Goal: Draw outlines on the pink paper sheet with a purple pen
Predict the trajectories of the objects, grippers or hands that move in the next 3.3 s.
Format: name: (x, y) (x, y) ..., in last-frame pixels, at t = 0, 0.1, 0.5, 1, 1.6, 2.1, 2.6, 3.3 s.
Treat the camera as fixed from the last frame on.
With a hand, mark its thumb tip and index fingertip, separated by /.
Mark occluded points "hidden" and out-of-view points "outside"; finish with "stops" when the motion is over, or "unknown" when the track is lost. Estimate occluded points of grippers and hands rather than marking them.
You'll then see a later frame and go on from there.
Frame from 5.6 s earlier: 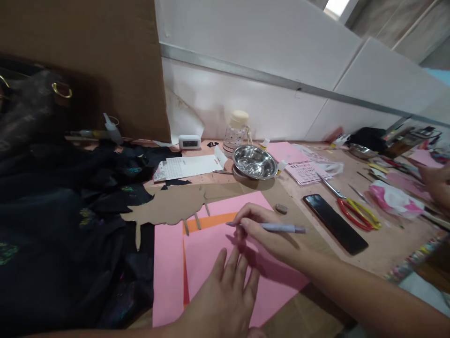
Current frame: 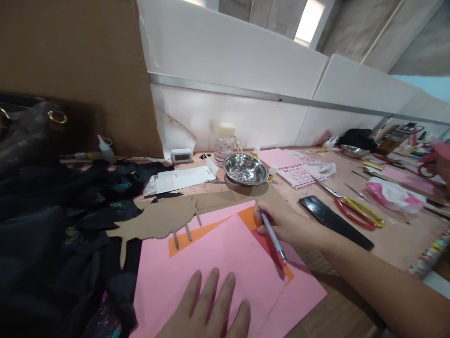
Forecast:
purple pen: (271, 236) (269, 232) (270, 228) (271, 229) (282, 217) (190, 211) (167, 220) (247, 227)
smaller pink paper sheet: hidden (225, 278) (225, 271) (224, 274) (229, 274) (228, 276) (221, 269) (227, 278)
animal-shaped cardboard cutout: (160, 218) (160, 218) (160, 218) (160, 218) (160, 218) (156, 214) (150, 212) (158, 212)
right hand: (259, 231)/(262, 224) (258, 227)/(260, 221) (256, 219)/(260, 216) (255, 221)/(260, 219) (256, 201)/(266, 208) (175, 234)/(183, 206) (151, 233)/(163, 210) (215, 236)/(220, 228)

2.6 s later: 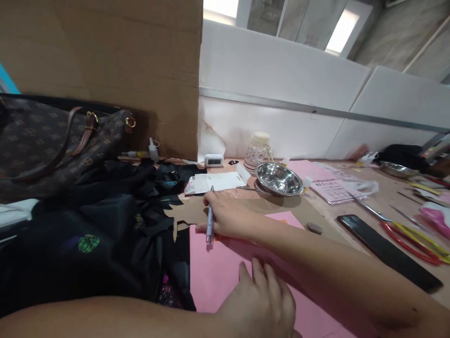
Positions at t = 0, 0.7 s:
purple pen: (210, 220) (291, 238)
smaller pink paper sheet: (259, 277) (263, 288)
left hand: (298, 327)/(277, 276) (290, 328)/(284, 285)
right hand: (197, 230)/(206, 210) (257, 242)/(260, 235)

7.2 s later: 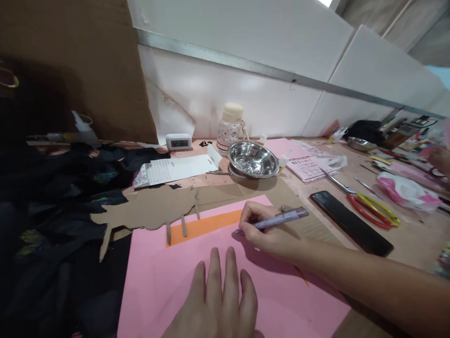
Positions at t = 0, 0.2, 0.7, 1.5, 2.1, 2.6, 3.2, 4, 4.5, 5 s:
purple pen: (271, 222) (268, 218) (265, 221) (273, 219) (269, 212) (252, 218) (250, 220) (254, 213) (275, 216) (255, 190)
right hand: (236, 227)/(245, 228) (235, 227)/(243, 228) (234, 227)/(240, 230) (241, 229)/(247, 230) (228, 222)/(230, 220) (217, 232)/(226, 232) (215, 231)/(223, 234) (220, 219)/(226, 224) (225, 219)/(231, 218) (231, 185)/(241, 194)

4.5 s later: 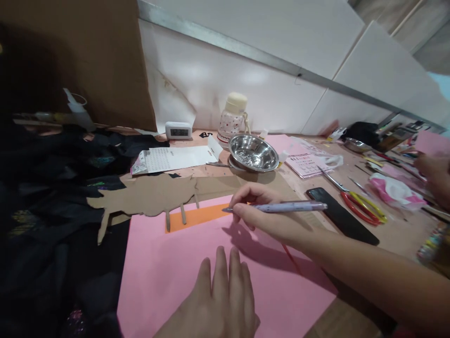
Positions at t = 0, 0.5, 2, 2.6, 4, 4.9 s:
purple pen: (276, 207) (257, 182) (247, 218) (246, 221) (269, 212) (263, 181)
steel bowl: (254, 153) (254, 153) (254, 153) (254, 153) (254, 153) (234, 153)
right hand: (226, 209)/(231, 207) (233, 176)/(241, 186) (210, 231)/(222, 229) (209, 234)/(223, 232) (249, 196)/(243, 180) unknown

